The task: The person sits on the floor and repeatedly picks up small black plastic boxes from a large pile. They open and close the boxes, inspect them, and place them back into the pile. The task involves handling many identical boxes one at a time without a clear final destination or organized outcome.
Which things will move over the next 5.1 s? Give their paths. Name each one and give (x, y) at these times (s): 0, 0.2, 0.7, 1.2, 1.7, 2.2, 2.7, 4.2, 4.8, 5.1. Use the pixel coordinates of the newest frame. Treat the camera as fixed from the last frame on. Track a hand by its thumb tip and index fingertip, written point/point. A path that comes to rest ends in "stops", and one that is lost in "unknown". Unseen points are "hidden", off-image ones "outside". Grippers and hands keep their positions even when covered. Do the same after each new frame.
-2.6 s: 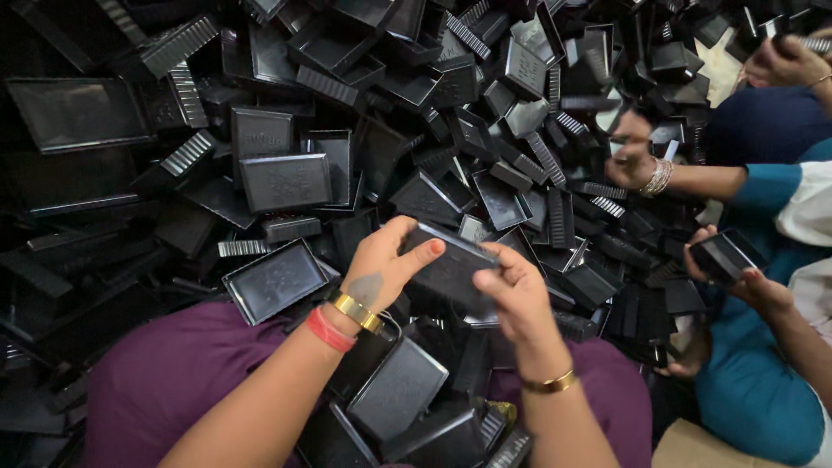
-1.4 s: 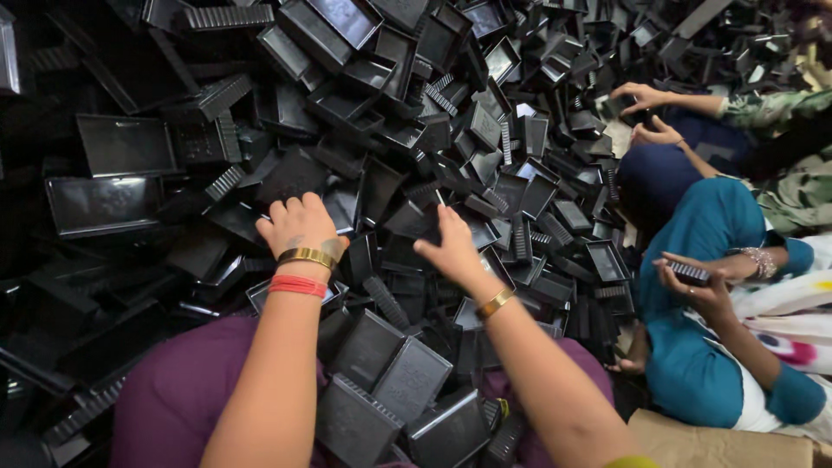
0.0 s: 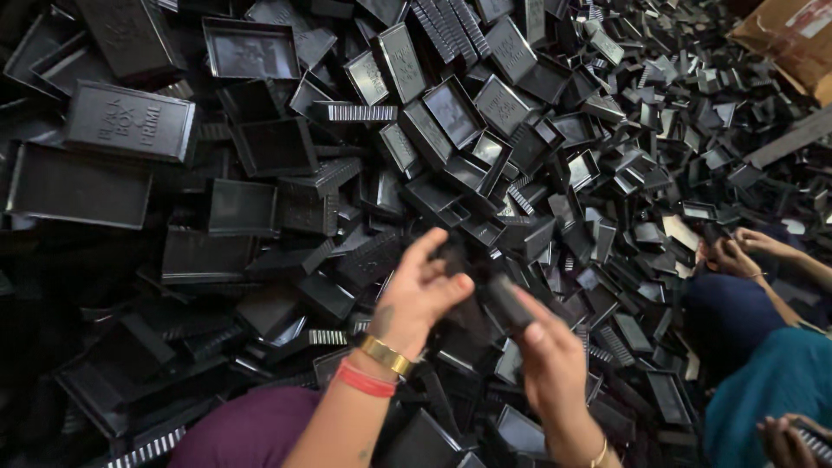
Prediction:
black plastic box lid: (455, 256) (503, 316) (526, 364) outside stops
black plastic box base: (507, 306) (523, 332) (518, 353) hidden hidden hidden hidden hidden hidden hidden
shiny black box tray: hidden (403, 291) (403, 291) (403, 291) (375, 250) (374, 362) stops
black plastic box lid: hidden hidden hidden hidden hidden hidden hidden (258, 210) (241, 436) (224, 411)
ribbed black box base: hidden hidden hidden hidden hidden hidden hidden (415, 273) (440, 385) (399, 394)
left hand: (463, 281)/(443, 233) (504, 337)/(498, 273) (527, 343)/(485, 331) (309, 247)/(280, 215) (394, 268)/(392, 227) (258, 259)/(255, 234) (220, 213)/(165, 199) (285, 257)/(235, 182) (202, 463)/(222, 431) (255, 445)/(203, 448)
right hand: (534, 326)/(522, 293) (537, 353)/(530, 317) (523, 371)/(526, 339) (507, 386)/(484, 371) (481, 367)/(467, 358) (482, 361)/(469, 352) (485, 364)/(474, 356) (427, 296)/(415, 281) (455, 313)/(446, 321) (395, 353)/(407, 341)

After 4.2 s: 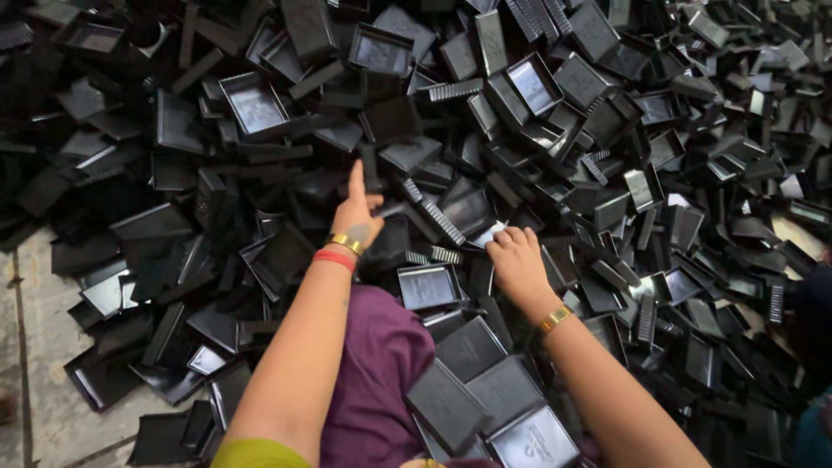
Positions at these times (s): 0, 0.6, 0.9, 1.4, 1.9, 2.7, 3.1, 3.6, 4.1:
black plastic box lid: (368, 169) (350, 315) (337, 304) (433, 323) (449, 343) (491, 422) (486, 456) hidden hidden
ribbed black box base: (489, 237) (503, 329) (466, 331) (487, 322) (488, 344) (488, 432) hidden hidden hidden
left hand: (383, 210)/(355, 145) (326, 323)/(339, 306) (358, 329)/(322, 325) (435, 363)/(417, 301) (466, 377)/(435, 301) (458, 347)/(448, 341) (430, 222)/(429, 215) (416, 173)/(417, 158) (408, 188)/(443, 185)
right hand: (499, 258)/(488, 244) (522, 268)/(514, 276) (466, 294)/(477, 290) (489, 317)/(483, 277) (504, 363)/(492, 325) (509, 455)/(508, 400) (474, 259)/(482, 243) (481, 241)/(488, 227) (485, 242)/(493, 212)

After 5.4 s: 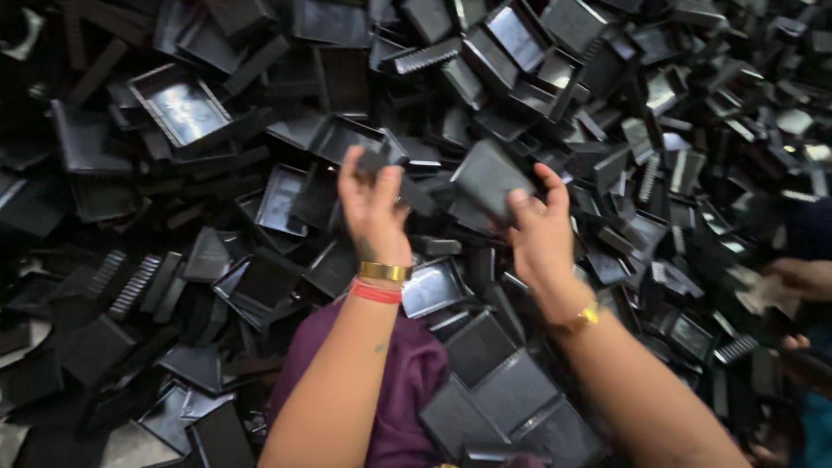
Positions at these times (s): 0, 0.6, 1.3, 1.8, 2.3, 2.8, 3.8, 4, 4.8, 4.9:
black plastic box tray: (494, 181) (547, 264) (642, 289) (569, 294) (553, 300) (512, 303) (496, 274) (491, 275) (498, 288) (498, 289)
embossed black box lid: hidden hidden hidden (577, 294) (569, 292) (548, 323) (503, 389) stops
left hand: (402, 175)/(370, 148) (538, 269)/(529, 220) (507, 273)/(539, 249) (542, 291)/(547, 271) (554, 315)/(526, 254) (524, 271)/(489, 272) (476, 223)/(460, 253) (472, 229)/(459, 257) (484, 243)/(468, 269) (483, 242)/(467, 269)
right hand: (512, 196)/(526, 171) (528, 301)/(529, 269) (677, 310)/(641, 276) (544, 327)/(578, 288) (563, 323)/(571, 287) (562, 336)/(549, 312) outside/(649, 465) (694, 452)/(674, 436) (641, 455)/(626, 443) (639, 452)/(624, 442)

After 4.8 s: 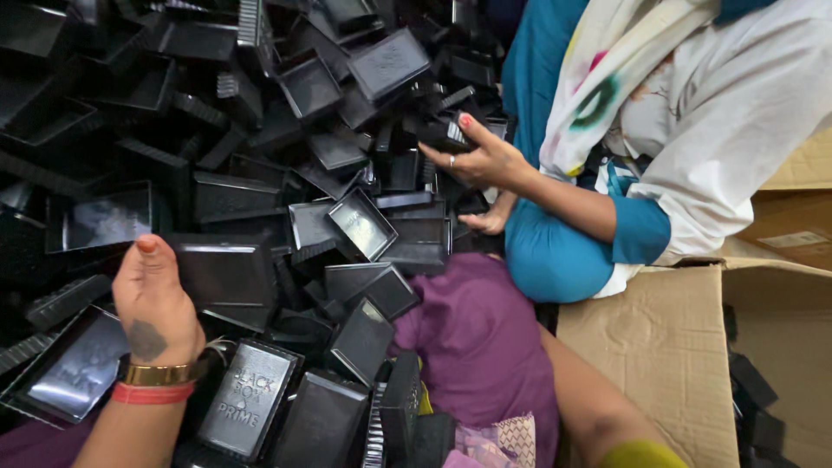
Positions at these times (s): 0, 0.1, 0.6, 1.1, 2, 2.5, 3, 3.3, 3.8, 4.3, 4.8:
black plastic box tray: (221, 270) (223, 272) (221, 271) (233, 272) (236, 268) (190, 269) (228, 217) (173, 232) (236, 254) (243, 243) (246, 237)
black plastic box half: hidden hidden hidden hidden hidden (527, 267) (285, 239) (266, 182) hidden hidden hidden
ribbed black box half: hidden hidden hidden hidden hidden hidden hidden hidden (358, 194) (281, 215) (272, 228)
left hand: (144, 240)/(169, 273) (141, 241)/(166, 275) (143, 242)/(167, 277) (161, 239)/(181, 272) (169, 237)/(191, 267) (159, 225)/(190, 207) (248, 236)/(242, 193) (213, 236)/(154, 207) (263, 275)/(208, 196) (282, 268)/(230, 193) (269, 263)/(213, 198)
right hand: (478, 296)/(467, 293) (476, 295)/(466, 293) (464, 290)/(465, 282) (451, 287)/(454, 271) (506, 321)/(504, 301) (529, 324)/(540, 261) (255, 271)/(266, 227) (299, 221)/(315, 176) (360, 193)/(378, 135) (308, 257)/(317, 225) (296, 287)/(290, 217)

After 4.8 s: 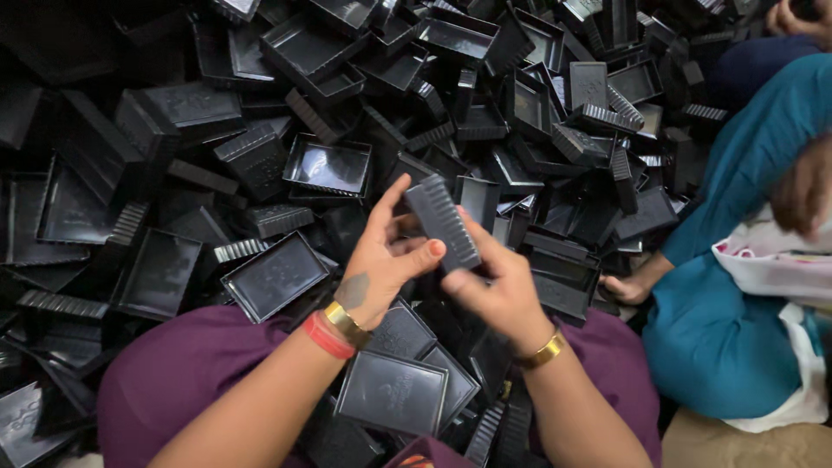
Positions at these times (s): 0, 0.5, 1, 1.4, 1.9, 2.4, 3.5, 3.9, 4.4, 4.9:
black plastic box tray: (439, 225) (411, 284) (434, 393) stops
ribbed black box half: (449, 221) (416, 284) hidden hidden hidden hidden hidden hidden hidden hidden
black plastic box lid: hidden hidden hidden (335, 185) (347, 176) (386, 203) (420, 237) (322, 350) stops
black plastic box base: hidden hidden hidden (444, 203) (460, 177) (457, 168) (426, 230) hidden hidden hidden
ribbed black box half: hidden hidden hidden hidden hidden hidden hidden hidden (275, 168) (341, 168)
black plastic box half: hidden hidden hidden hidden hidden hidden hidden hidden (547, 211) (470, 212)
left hand: (442, 253)/(407, 177) (407, 217)/(404, 231) (376, 186)/(361, 170) (311, 139)/(301, 137) (360, 203)/(318, 137) (381, 199)/(358, 145) (410, 213)/(391, 210) (308, 175)/(271, 120) (273, 154)/(246, 132) (262, 160)/(286, 120)
right hand: (449, 281)/(464, 216) (429, 308)/(425, 258) (496, 216)/(497, 209) (443, 225)/(460, 210) (435, 228)/(467, 193) (437, 208)/(459, 205) (443, 251)/(434, 219) (560, 223)/(588, 202) (561, 219)/(564, 218) (480, 226)/(497, 209)

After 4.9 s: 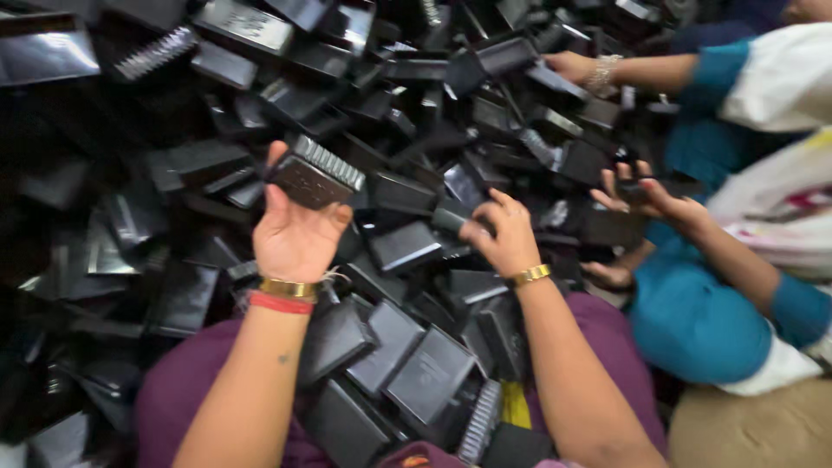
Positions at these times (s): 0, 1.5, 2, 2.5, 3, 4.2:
ribbed black box half: (316, 173) (373, 223) (413, 224) (416, 379) stops
black plastic box half: (456, 221) (427, 227) (449, 214) hidden hidden hidden
black plastic box lid: hidden hidden hidden hidden (309, 171) (383, 184)
left hand: (263, 189)/(281, 155) (427, 253)/(415, 202) (434, 250)/(407, 221) (304, 189)/(304, 181) (365, 203)/(357, 196) (400, 238)/(358, 164)
right hand: (467, 233)/(480, 215) (439, 253)/(430, 216) (476, 225)/(474, 198) (488, 250)/(460, 254) (463, 248)/(466, 196) (467, 258)/(456, 220)

